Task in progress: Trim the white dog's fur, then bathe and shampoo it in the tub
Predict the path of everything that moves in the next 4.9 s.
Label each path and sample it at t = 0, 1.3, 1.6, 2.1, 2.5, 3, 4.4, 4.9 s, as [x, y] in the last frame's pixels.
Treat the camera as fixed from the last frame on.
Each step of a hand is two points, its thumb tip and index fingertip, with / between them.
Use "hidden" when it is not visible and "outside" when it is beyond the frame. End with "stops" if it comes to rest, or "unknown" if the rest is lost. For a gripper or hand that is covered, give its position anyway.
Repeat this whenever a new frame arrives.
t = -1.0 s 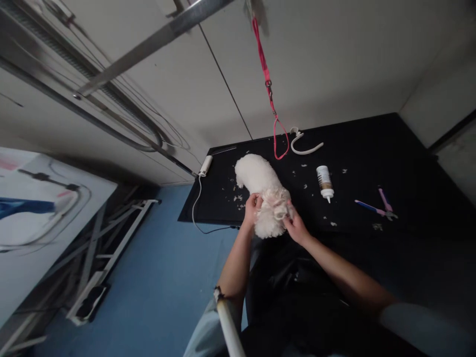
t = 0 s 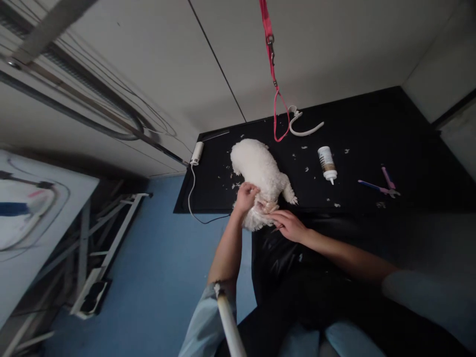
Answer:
white nozzle bottle with brown label: [327, 164] [323, 164] [302, 178] [293, 184] [309, 174] [294, 163] stops
scissor-like metal forceps: [272, 220] [323, 159] [320, 162] [315, 170] [310, 177] [271, 208] [266, 217] [277, 204]
left hand: [261, 188]/[257, 194] [269, 217]/[262, 200] [276, 213]/[266, 196] [278, 208]/[267, 194] [275, 210]/[265, 196] [274, 212]/[263, 199] [274, 213]/[268, 208] [276, 212]/[266, 204]
right hand: [276, 223]/[266, 221] [312, 163]/[323, 159] [291, 189]/[296, 181] [278, 196]/[283, 186] [300, 181]/[304, 180] [268, 208]/[270, 211] [270, 213]/[271, 216] [276, 208]/[276, 211]

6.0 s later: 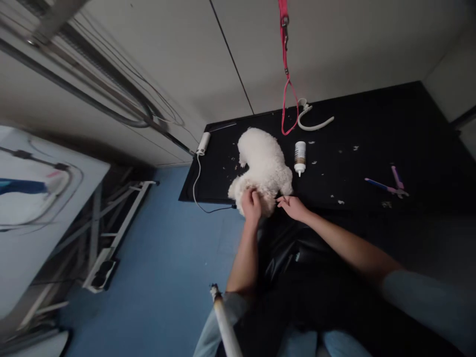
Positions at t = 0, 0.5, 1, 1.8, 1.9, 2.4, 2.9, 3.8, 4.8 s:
scissor-like metal forceps: [283, 199] [278, 184] [278, 186] [278, 190] [280, 188] [291, 197] [271, 217] stops
left hand: [256, 192]/[259, 189] [274, 202]/[263, 185] [275, 198]/[271, 192] [276, 216]/[280, 216] [275, 208]/[278, 208] [272, 202]/[270, 192] [270, 204]/[268, 194] stops
right hand: [280, 201]/[276, 203] [272, 192]/[271, 191] [271, 191]/[271, 190] [268, 198]/[269, 195] [267, 196]/[271, 194] [277, 206]/[278, 201] [269, 223]/[269, 219] [267, 224]/[267, 217] [268, 226]/[268, 221]

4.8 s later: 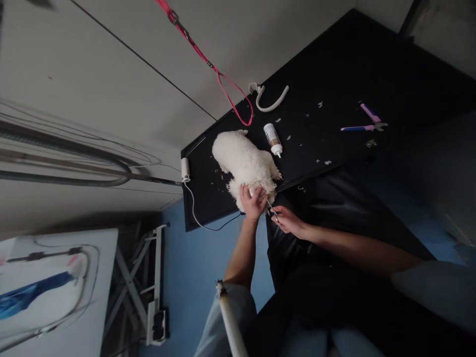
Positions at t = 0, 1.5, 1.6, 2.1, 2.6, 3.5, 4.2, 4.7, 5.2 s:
small white dog: [247, 166] [247, 165] [246, 164] [243, 166] [243, 169] [244, 170] [238, 174] [238, 149] [238, 149]
scissor-like metal forceps: [271, 209] [273, 213] [269, 216] [267, 212] [265, 220] [265, 220] [267, 221] [276, 203] [331, 190]
left hand: [266, 195]/[260, 190] [264, 196]/[257, 191] [261, 195]/[254, 190] [260, 197]/[254, 193] [254, 198]/[251, 201] [255, 201]/[252, 202] [259, 206]/[257, 210] [253, 190]/[257, 190] [210, 162]/[216, 161]
right hand: [271, 218]/[271, 213] [272, 226]/[267, 215] [272, 229]/[266, 216] [263, 217]/[264, 213] [265, 232]/[260, 223] [265, 231]/[260, 224] [267, 231]/[262, 219] [288, 217]/[280, 203] [322, 202]/[325, 199]

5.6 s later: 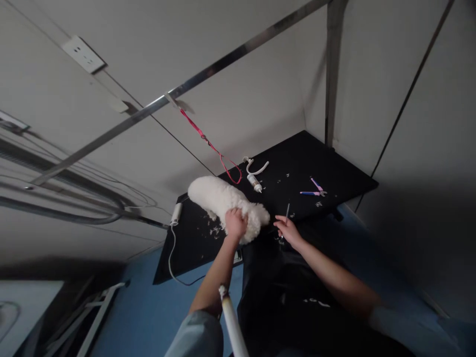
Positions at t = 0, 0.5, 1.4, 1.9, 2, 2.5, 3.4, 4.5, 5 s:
small white dog: [225, 203] [226, 198] [217, 205] [215, 203] [216, 204] [216, 206] [216, 206] [219, 207] [223, 207]
scissor-like metal forceps: [286, 216] [271, 206] [236, 201] [243, 205] [246, 209] hidden hidden [240, 219] [259, 223]
left hand: [244, 212]/[243, 216] [259, 218]/[259, 207] [227, 225]/[222, 220] [232, 227]/[225, 216] [233, 231]/[225, 220] [224, 228]/[227, 237] [229, 244]/[222, 226] [233, 230]/[231, 224] [244, 237]/[239, 228]
right hand: [274, 222]/[273, 217] [263, 213]/[263, 216] [233, 210]/[239, 212] [232, 216]/[234, 214] [233, 219]/[234, 215] [233, 227]/[235, 219] [224, 230]/[230, 228] [230, 225]/[235, 228] [247, 223]/[249, 229]

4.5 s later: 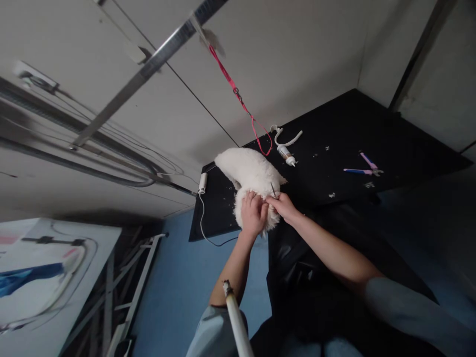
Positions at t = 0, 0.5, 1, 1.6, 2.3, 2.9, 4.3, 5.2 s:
small white dog: [253, 178] [254, 178] [253, 178] [252, 177] [252, 180] [252, 184] [256, 188] [259, 187]
scissor-like metal forceps: [274, 192] [291, 198] [281, 228] [281, 234] [271, 194] [270, 208] [294, 236] [296, 240]
left hand: [265, 203]/[262, 197] [274, 211]/[269, 201] [273, 210]/[267, 204] [271, 208]/[264, 208] [276, 208]/[271, 209] [282, 219]/[279, 219] [282, 221]/[278, 226] [286, 223]/[282, 226]
right hand: [263, 198]/[267, 201] [278, 197]/[280, 203] [281, 229]/[268, 230] [273, 237]/[268, 229] [276, 211]/[270, 204] [275, 223]/[269, 212] [298, 251]/[288, 238] [300, 252]/[290, 244]

